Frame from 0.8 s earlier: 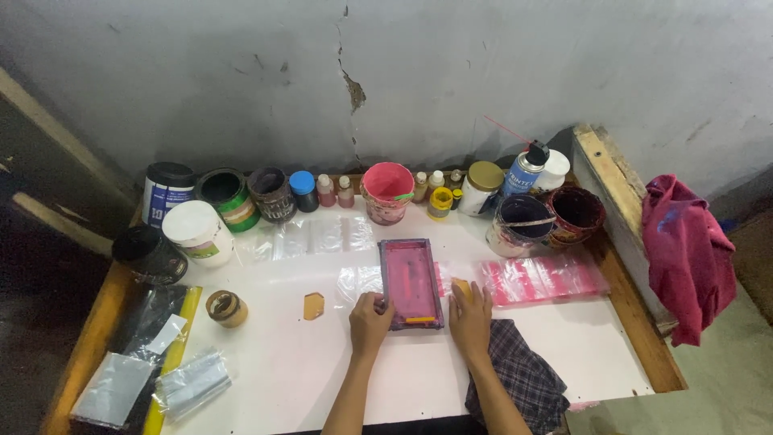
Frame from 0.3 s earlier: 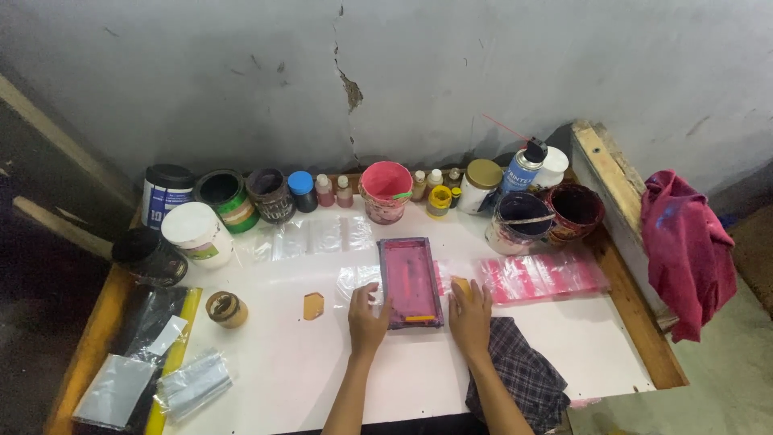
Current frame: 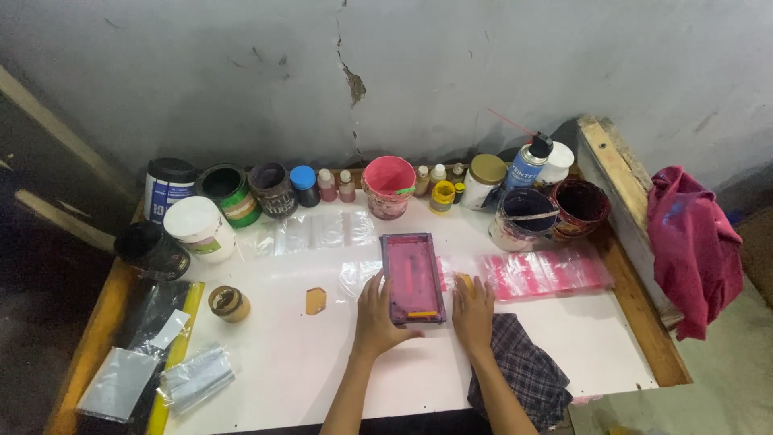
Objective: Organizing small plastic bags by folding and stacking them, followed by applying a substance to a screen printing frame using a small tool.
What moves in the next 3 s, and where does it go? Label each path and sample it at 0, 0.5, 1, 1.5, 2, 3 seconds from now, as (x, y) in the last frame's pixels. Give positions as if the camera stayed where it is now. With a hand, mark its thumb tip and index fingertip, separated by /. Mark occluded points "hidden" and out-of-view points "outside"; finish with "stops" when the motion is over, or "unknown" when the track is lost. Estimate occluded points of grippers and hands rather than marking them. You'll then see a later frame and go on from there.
right hand: (457, 293)/(457, 280) (454, 292)/(453, 281) (454, 293)/(455, 279) (420, 311)/(415, 299) (421, 311)/(415, 306) (412, 303)/(422, 309)

